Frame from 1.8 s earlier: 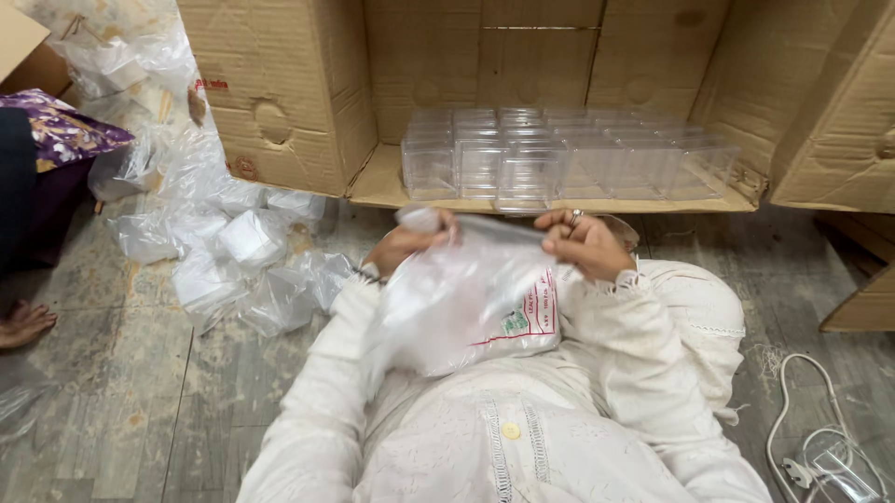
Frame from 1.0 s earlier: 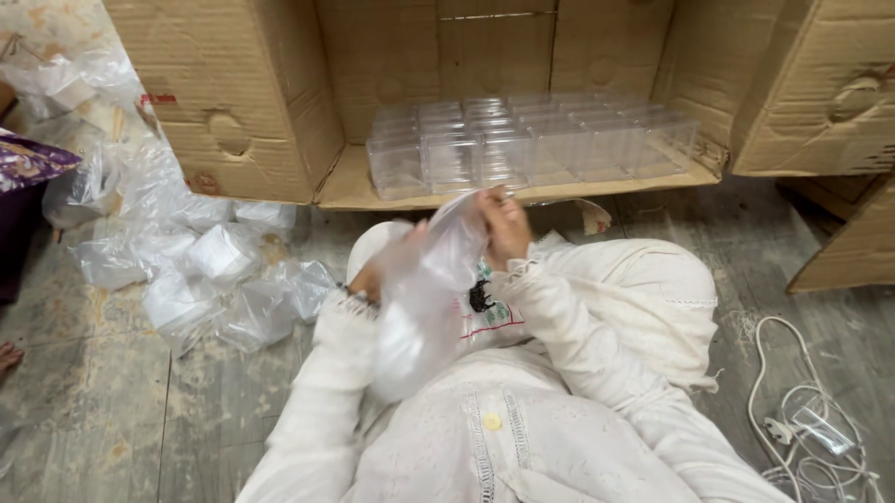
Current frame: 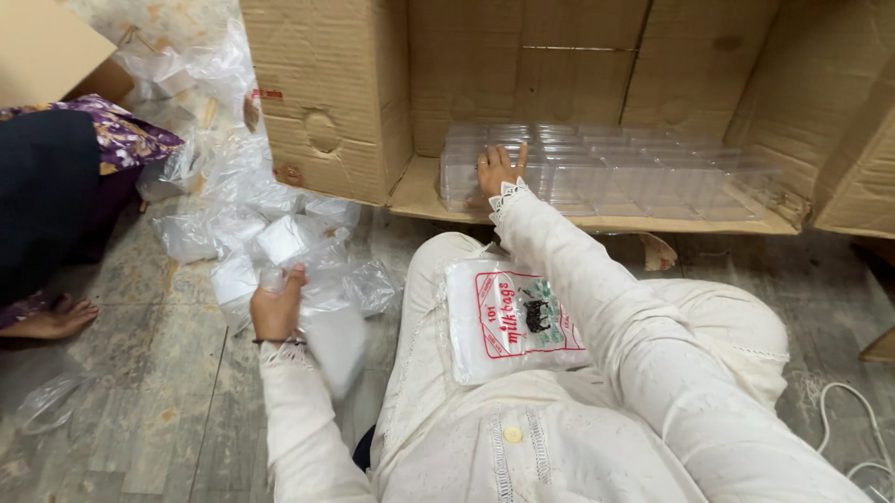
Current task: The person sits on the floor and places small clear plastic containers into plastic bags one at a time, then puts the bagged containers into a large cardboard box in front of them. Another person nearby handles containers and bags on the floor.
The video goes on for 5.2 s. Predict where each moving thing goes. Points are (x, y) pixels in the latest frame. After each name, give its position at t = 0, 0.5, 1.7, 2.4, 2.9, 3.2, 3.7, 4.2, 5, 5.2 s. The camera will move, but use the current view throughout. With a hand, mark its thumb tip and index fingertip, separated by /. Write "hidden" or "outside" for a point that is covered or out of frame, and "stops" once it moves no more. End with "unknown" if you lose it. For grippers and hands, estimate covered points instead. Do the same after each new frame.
bunch of clear plastic bags: (330, 333) (423, 324) (503, 326) (517, 248) (440, 341) (427, 399) (331, 404) (357, 342) (472, 320) (476, 333)
clear plastic container: (312, 304) (299, 328) stops
clear plastic container: (468, 179) (530, 192) (567, 189) (581, 205) (496, 279) (451, 337) (360, 330) (360, 326) (360, 317) (360, 317)
clear plastic bag: (313, 301) (297, 330) stops
clear plastic bag: hidden hidden hidden (585, 205) (493, 268) (454, 323) (360, 319) stops
left hand: (298, 267)/(294, 274) (395, 240)/(407, 229) (507, 251)/(509, 253) (527, 161)/(529, 168) (437, 239)/(452, 241) (430, 288)/(436, 285) (349, 323)/(340, 334) (330, 271)/(340, 263) (469, 244)/(469, 253) (477, 261)/(486, 269)
right hand: (469, 202)/(479, 146) (549, 194)/(565, 171) (552, 236)/(547, 243) (571, 183)/(568, 184) (495, 225)/(487, 226) (460, 238)/(455, 239) (509, 236)/(510, 189) (523, 192)/(521, 152) (510, 230)/(508, 239) (520, 242)/(519, 257)

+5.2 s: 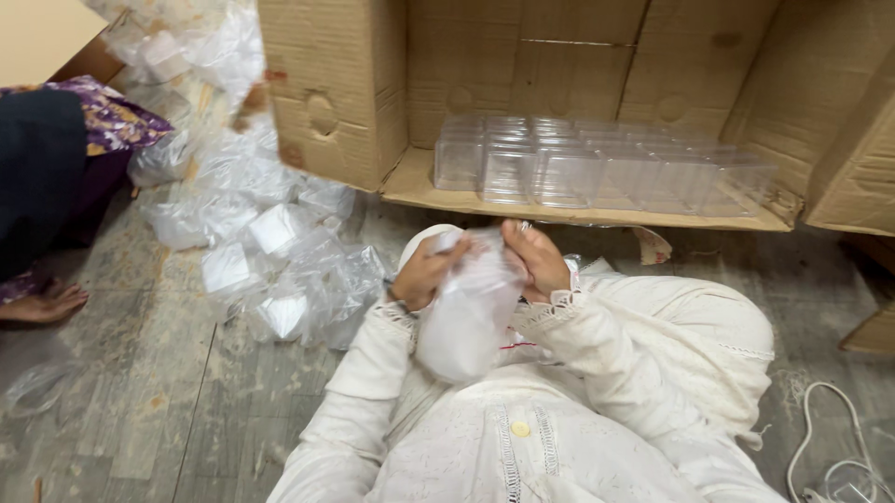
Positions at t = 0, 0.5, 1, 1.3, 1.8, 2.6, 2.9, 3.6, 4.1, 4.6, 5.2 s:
bunch of clear plastic bags: (461, 319) (480, 243) (450, 306) (396, 381) (330, 377) (437, 266) (456, 257) (459, 312) (414, 317) (486, 237) (434, 325)
clear plastic container: (506, 175) (505, 181) (485, 265) (461, 321) (347, 295) (332, 287) stops
clear plastic container: (457, 163) (457, 163) (457, 163) (457, 163) (462, 163) (506, 171) (513, 170) (513, 170) (513, 170) (509, 172) (462, 256)
clear plastic bag: hidden (503, 182) (482, 246) (465, 301) (351, 287) (335, 283) stops
clear plastic bag: hidden hidden hidden hidden hidden hidden hidden hidden (477, 277) (508, 172) (462, 243)
left hand: (465, 246)/(474, 255) (485, 145)/(485, 142) (450, 198)/(455, 193) (445, 293)/(453, 286) (336, 290)/(329, 309) (400, 202)/(422, 190) (443, 215)/(441, 194) (464, 234)/(462, 239) (435, 211)/(444, 226) (494, 136)/(484, 147) (429, 222)/(429, 229)
right hand: (509, 228)/(508, 244) (532, 160)/(538, 169) (519, 194)/(523, 208) (457, 217)/(458, 223) (451, 173)/(462, 128) (500, 170)/(504, 155) (493, 202)/(490, 210) (488, 247)/(488, 249) (530, 228)/(527, 225) (531, 146)/(539, 145) (496, 210)/(496, 219)

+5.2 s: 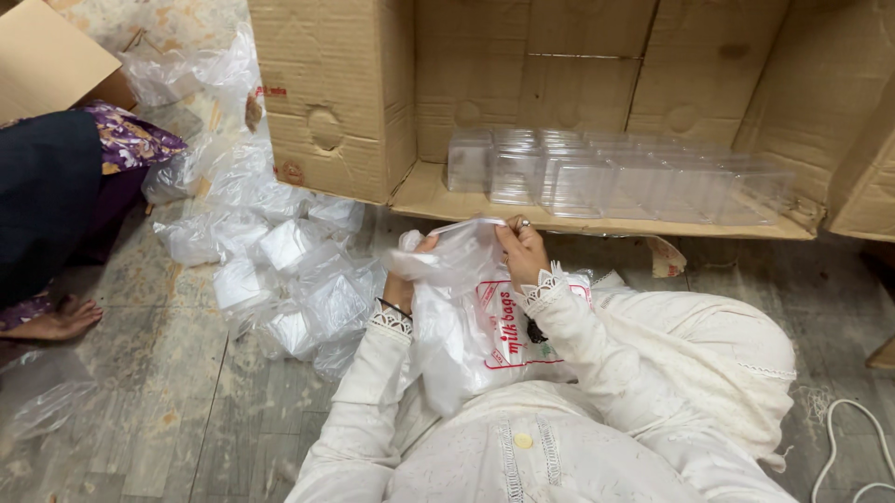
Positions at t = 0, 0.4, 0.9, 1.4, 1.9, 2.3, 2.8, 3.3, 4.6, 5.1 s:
bunch of clear plastic bags: (441, 342) (408, 396) (332, 391) (451, 311) (462, 316) (461, 326) (455, 329) (442, 323) (489, 295) (489, 324)
clear plastic container: (468, 272) (439, 305) (325, 301) (312, 299) stops
clear plastic container: (468, 165) (468, 165) (470, 167) (519, 189) (519, 192) stops
clear plastic container: hidden hidden hidden (471, 157) (467, 162) (465, 165) (498, 86) (542, 219) (578, 204) (578, 204)
clear plastic bag: (468, 258) (439, 292) (336, 299) (319, 302) stops
left hand: (435, 238)/(435, 244) (409, 306)/(420, 301) (307, 304)/(263, 315) (471, 247)/(453, 218) (468, 252)/(469, 228) (473, 254)/(471, 230) (467, 250)/(467, 227) (462, 238)/(457, 221) (451, 206)/(462, 198) (497, 250)/(488, 256)
right hand: (503, 224)/(503, 234) (434, 246)/(441, 241) (457, 184)/(463, 149) (529, 199)/(533, 160) (480, 173)/(473, 143) (492, 186)/(479, 157) (517, 135)/(508, 37) (541, 226)/(554, 193) (507, 255)/(501, 247) (538, 254)/(533, 245)

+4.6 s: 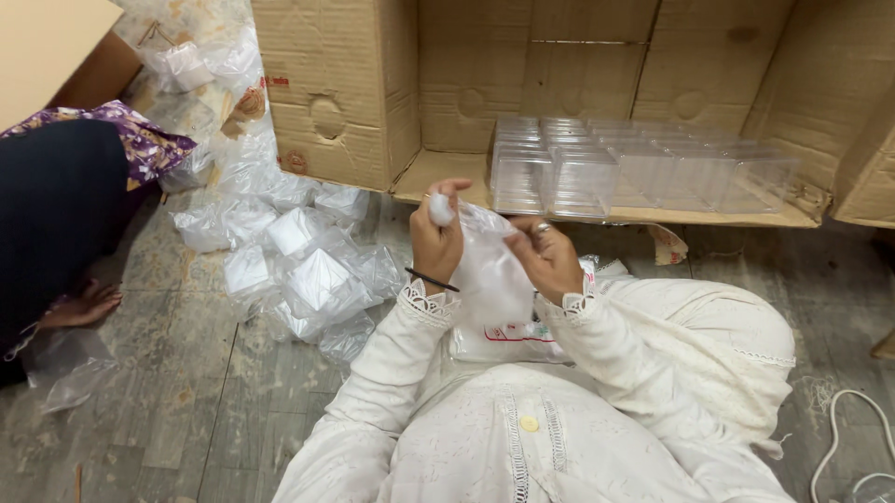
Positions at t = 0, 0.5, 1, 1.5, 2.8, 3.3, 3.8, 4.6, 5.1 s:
bunch of clear plastic bags: (489, 272) (490, 301) (486, 309) (414, 350) (414, 368) (331, 297) (440, 293) (475, 310) (441, 319)
clear plastic container: (520, 182) (520, 182) (520, 182) (520, 182) (436, 255) (299, 234) (292, 224) stops
clear plastic bag: hidden hidden hidden (482, 300) (433, 249) (304, 233) (296, 227) stops
left hand: (452, 185)/(462, 179) (497, 228)/(489, 235) (499, 238)/(490, 246) (447, 238)/(463, 251) (416, 307)/(415, 269) (304, 215)/(273, 232) (395, 211)/(407, 213) (492, 239)/(489, 241) (487, 240)/(492, 243)
right hand: (508, 235)/(502, 227) (537, 233)/(532, 224) (535, 242)/(531, 242) (544, 265)/(539, 254) (470, 258)/(476, 257) (482, 260)/(487, 257) (461, 225)/(458, 223) (526, 235)/(522, 239) (576, 252)/(573, 245)

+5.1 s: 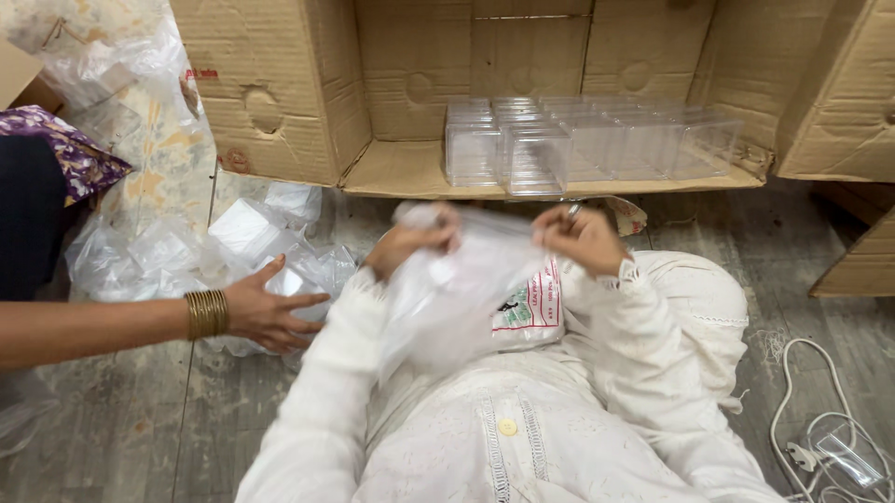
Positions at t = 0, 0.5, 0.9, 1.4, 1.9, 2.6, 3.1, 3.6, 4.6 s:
bunch of clear plastic bags: (413, 314) (487, 278) (409, 380) (325, 367) (419, 302) (451, 284) (460, 277) (461, 292) (426, 306)
clear plastic container: (537, 162) (534, 189) (475, 330) (296, 276) hidden hidden hidden hidden hidden
clear plastic bag: (475, 272) (517, 168) (475, 309) (314, 276) hidden hidden hidden hidden hidden
left hand: (451, 228)/(458, 231) (500, 187)/(492, 180) (434, 313)/(442, 291) (288, 278)/(299, 301) (383, 238)/(380, 216) (451, 221)/(450, 222) (463, 226)/(461, 228) (472, 225)/(465, 232) (435, 218)/(449, 242)
right hand: (543, 231)/(539, 224) (569, 170)/(566, 189) (450, 232)/(451, 239) (457, 199)/(463, 195) (398, 249)/(393, 222) (473, 223)/(469, 221) (486, 222)/(483, 227) (486, 232)/(481, 231) (497, 230)/(492, 227)

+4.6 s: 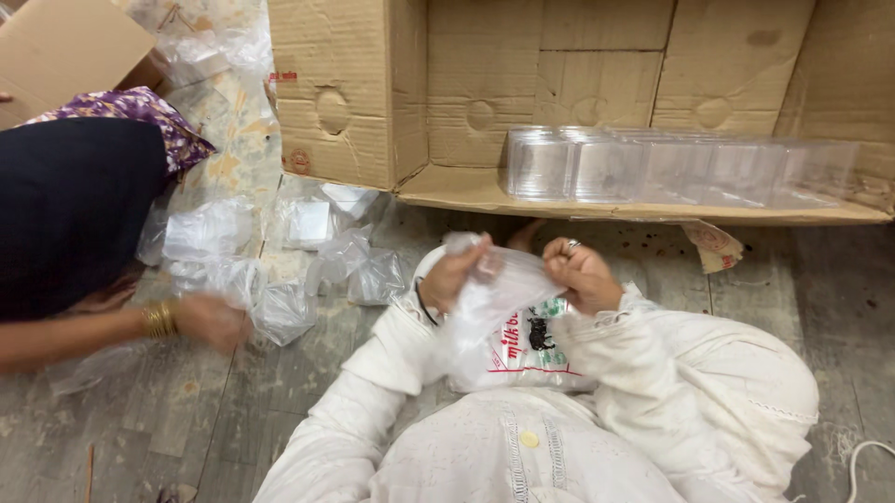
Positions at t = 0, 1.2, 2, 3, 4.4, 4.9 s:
bunch of clear plastic bags: (461, 328) (506, 249) (433, 379) (392, 303) (507, 280) (512, 286)
clear plastic container: (536, 168) (541, 176) (533, 321) (300, 232) stops
clear plastic bag: (506, 286) (521, 152) (535, 304) (306, 237) stops
left hand: (485, 240)/(496, 266) (493, 158)/(506, 160) (480, 285)/(503, 278) (394, 205)/(401, 206) (517, 210)/(515, 202) (533, 214)/(524, 221)
right hand: (548, 262)/(544, 257) (591, 140)/(591, 152) (473, 228)/(470, 228) (553, 236)/(560, 231) (532, 247)/(535, 243) (549, 222)/(549, 223)

